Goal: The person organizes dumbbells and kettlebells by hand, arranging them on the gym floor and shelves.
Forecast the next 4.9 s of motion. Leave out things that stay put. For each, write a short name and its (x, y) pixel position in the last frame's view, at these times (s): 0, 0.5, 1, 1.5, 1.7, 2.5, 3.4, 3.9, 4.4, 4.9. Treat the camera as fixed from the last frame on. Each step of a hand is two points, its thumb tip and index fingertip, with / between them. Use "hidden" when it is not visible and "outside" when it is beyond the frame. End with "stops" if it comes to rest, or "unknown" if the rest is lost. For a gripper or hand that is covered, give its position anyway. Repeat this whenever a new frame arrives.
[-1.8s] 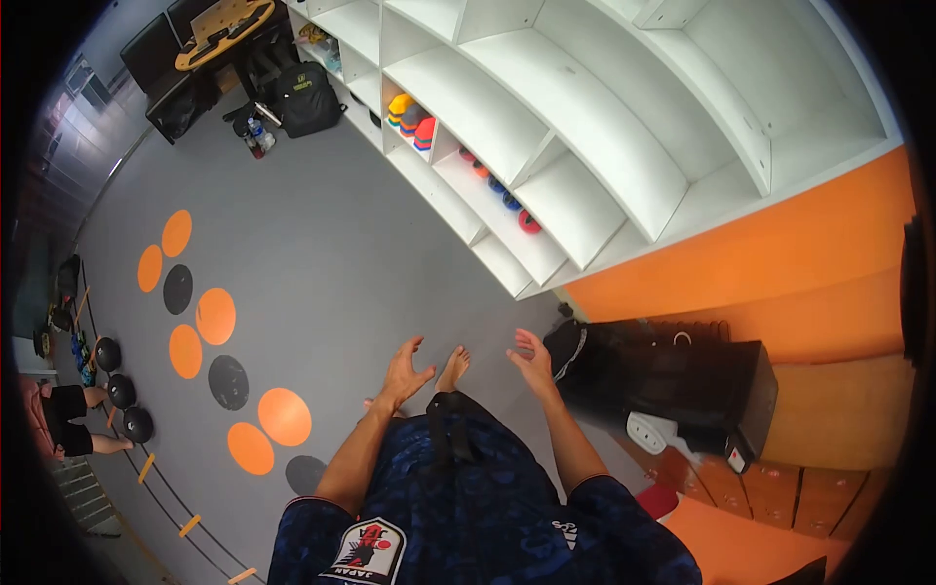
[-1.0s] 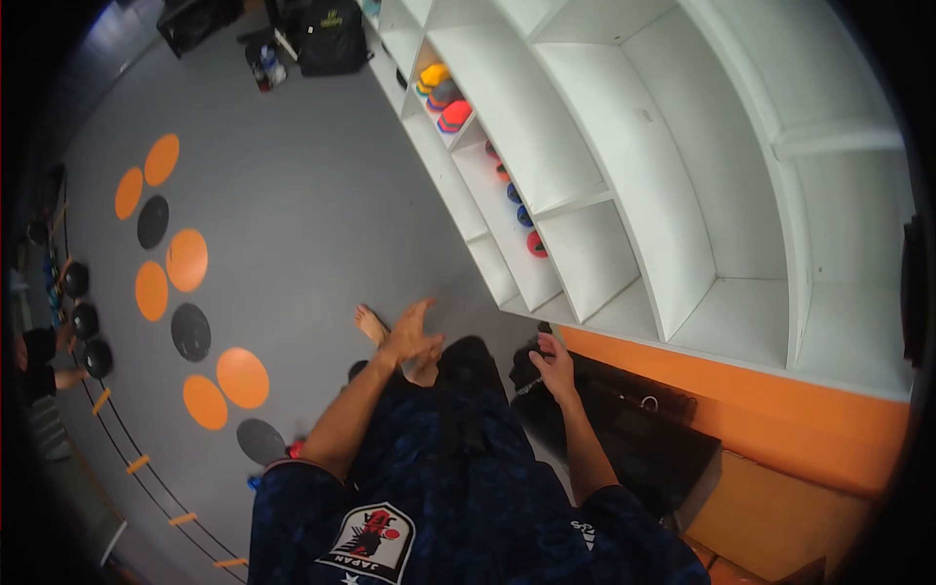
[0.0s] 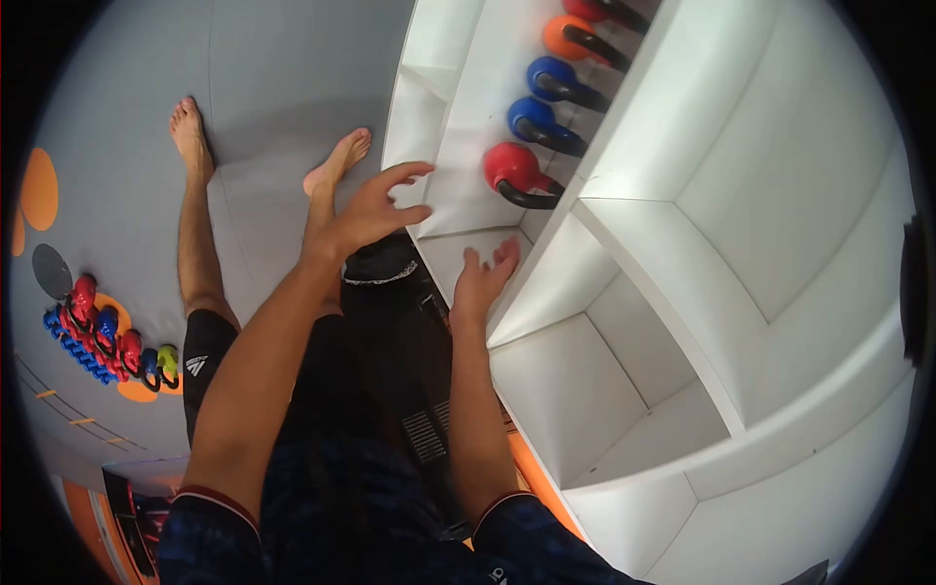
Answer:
red kettlebell with black handle: (515, 171) (501, 168) (469, 182) (467, 181) (395, 189) (145, 330) (152, 465) (150, 487) (116, 468) (129, 436)
left hand: (424, 215)/(431, 174) (511, 225)/(533, 194) (421, 204)/(428, 205) (442, 207)/(441, 211) (387, 226)/(393, 217) (159, 415)/(153, 400) (182, 496)/(172, 493) (174, 505)/(167, 503) (138, 495)/(131, 492) (147, 452)/(141, 447)
right hand: (472, 252)/(511, 239) (505, 213)/(546, 218) (452, 219)/(459, 219) (458, 226)/(461, 223) (410, 234)/(410, 227) (196, 446)/(187, 428) (173, 498)/(158, 482) (157, 508)/(151, 500) (118, 473)/(115, 468) (128, 444)/(129, 439)

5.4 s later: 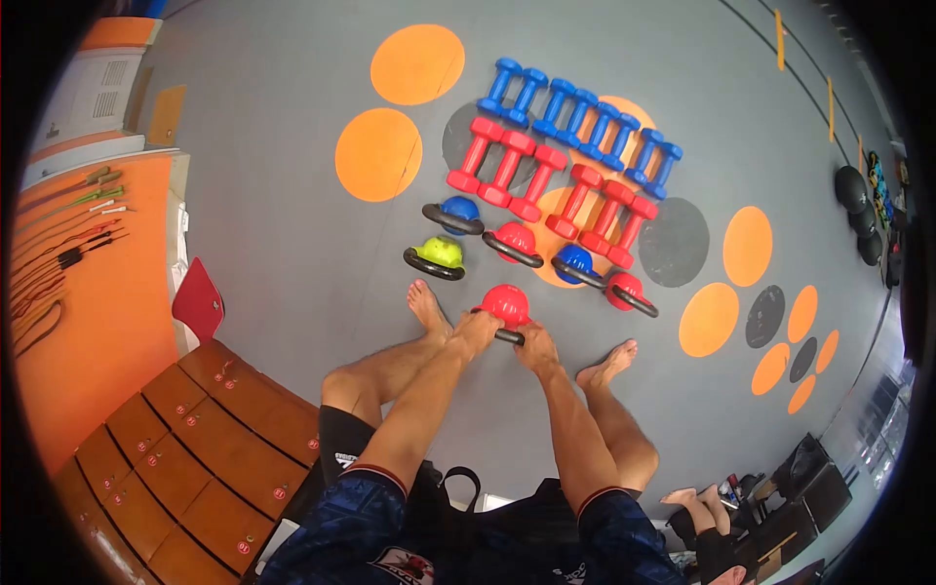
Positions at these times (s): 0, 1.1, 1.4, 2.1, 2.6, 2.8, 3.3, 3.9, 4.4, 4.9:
red kettlebell with black handle: (503, 309) (498, 279) stops
left hand: (492, 327)/(496, 331) (459, 337)/(471, 318) (443, 415)/(454, 384) (448, 538)/(495, 521) outside outside outside outside outside (565, 582)/(574, 577)
right hand: (517, 344)/(517, 335) (526, 356)/(517, 334) (541, 437)/(539, 417) (507, 574)/(527, 560) outside outside outside outside outside outside

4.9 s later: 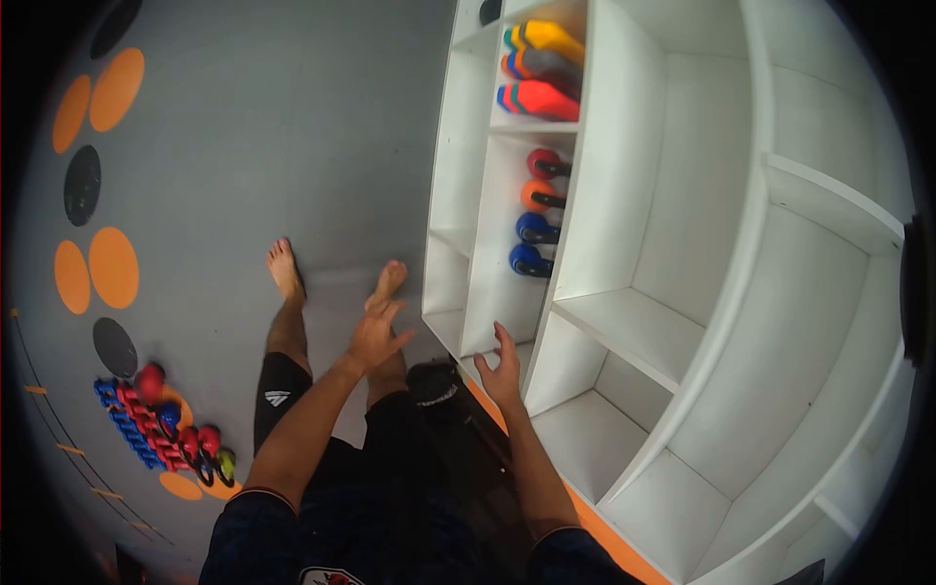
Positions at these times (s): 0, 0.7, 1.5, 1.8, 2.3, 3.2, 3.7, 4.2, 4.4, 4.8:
blue kettlebell with black handle: (528, 260) (524, 258) (500, 270) (453, 291) (390, 343) (242, 457) (223, 519) (187, 514) (175, 502) (178, 475)
left hand: (409, 334)/(404, 306) (524, 278)/(535, 265) (484, 275)/(483, 278) (434, 311)/(441, 307) (377, 409)/(370, 387) (269, 519)/(264, 514) (251, 557)/(243, 554) (203, 551)/(199, 548) (191, 536)/(184, 532) (189, 505)/(182, 501)
right hand: (480, 352)/(501, 321) (529, 289)/(551, 272) (496, 293)/(502, 290) (466, 316)/(469, 311) (396, 398)/(410, 391) (271, 503)/(257, 491) (237, 551)/(227, 544) (188, 537)/(183, 533) (174, 525)/(169, 522) (176, 493)/(172, 493)

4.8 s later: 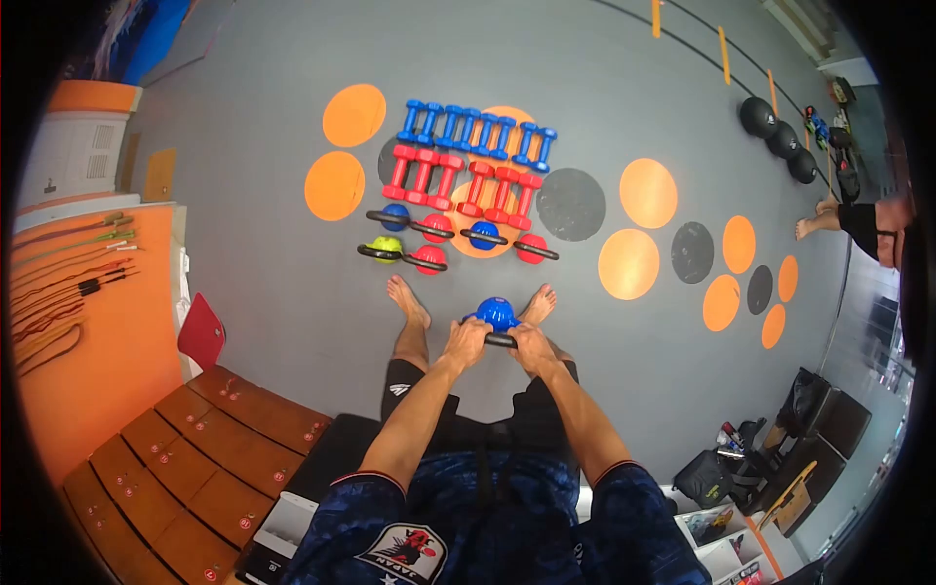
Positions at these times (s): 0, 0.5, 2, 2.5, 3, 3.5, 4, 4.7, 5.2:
blue kettlebell with black handle: (496, 317) (480, 277) (474, 266) stops
left hand: (481, 343)/(489, 336) (464, 294)/(473, 285) (393, 319)/(388, 293) (357, 336)/(362, 303) (419, 388)/(434, 359) (499, 510)/(522, 495) (540, 543)/(559, 533) (547, 563)/(560, 556) (549, 574)/(558, 569)
right hand: (511, 347)/(510, 338) (493, 298)/(489, 285) (489, 332)/(494, 314) (466, 399)/(480, 378) (485, 503)/(511, 502) (479, 556)/(498, 563) (495, 570)/(505, 577) (506, 582)/outside outside

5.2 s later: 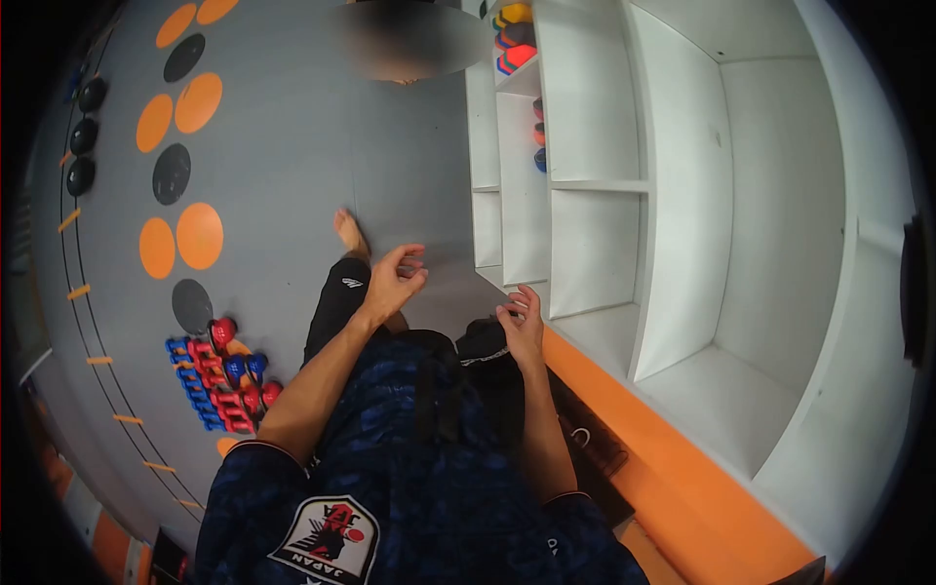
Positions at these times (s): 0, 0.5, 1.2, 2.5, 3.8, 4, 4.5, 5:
blue kettlebell with black handle: (541, 159) (541, 159) (541, 159) (533, 164) (414, 199) (393, 184) (346, 230) (272, 350)
left hand: (423, 273)/(422, 249) (416, 201)/(416, 183) (473, 178)/(480, 165) (507, 172)/(513, 168) (410, 227)/(407, 214) (392, 214)/(388, 196) (357, 256)/(351, 247) (282, 379)/(277, 375)
right hand: (499, 309)/(521, 286) (503, 239)/(514, 224) (547, 161)/(562, 163) (521, 174)/(526, 170) (432, 221)/(431, 208) (416, 203)/(412, 189) (372, 232)/(368, 219) (284, 348)/(277, 342)

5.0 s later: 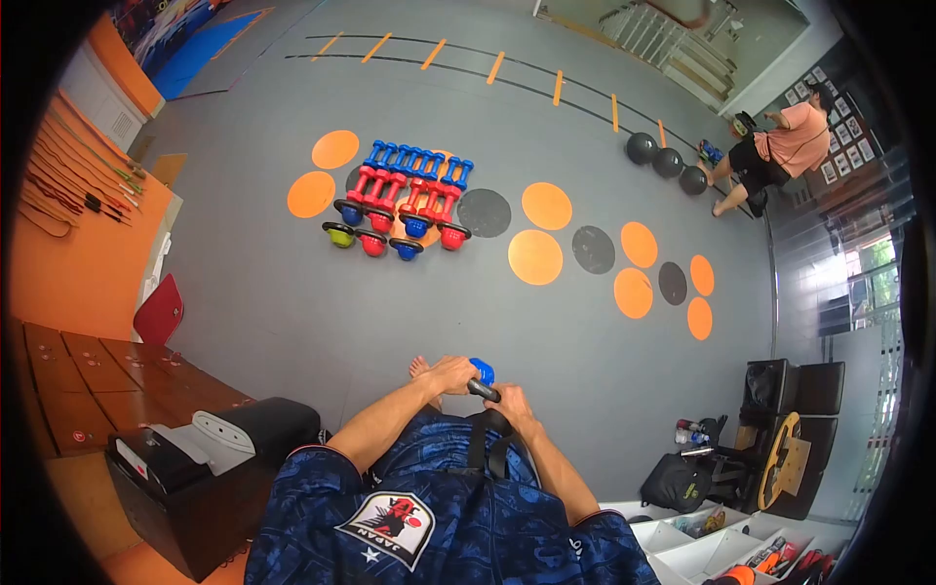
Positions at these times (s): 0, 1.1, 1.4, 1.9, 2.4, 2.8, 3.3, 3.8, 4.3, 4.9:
blue kettlebell with black handle: (480, 376) (463, 234) (451, 241) (445, 258) (443, 261) (444, 251) (444, 253) (444, 253) (444, 253) hidden
left hand: (464, 387)/(469, 383) (452, 233)/(457, 230) (441, 233)/(445, 234) (438, 252)/(441, 253) (437, 256)/(439, 259) (432, 245)/(437, 244) (410, 232)/(419, 222) (430, 211)/(433, 197) (477, 235)/(497, 223) (536, 395)/(563, 387)
right hand: (486, 401)/(490, 393) (480, 242)/(478, 235) (464, 246)/(461, 238) (460, 262)/(454, 258) (454, 264)/(449, 258) (458, 254)/(453, 244) (471, 233)/(469, 226) (505, 217)/(512, 209) (507, 284)/(533, 285) (521, 462)/(538, 475)

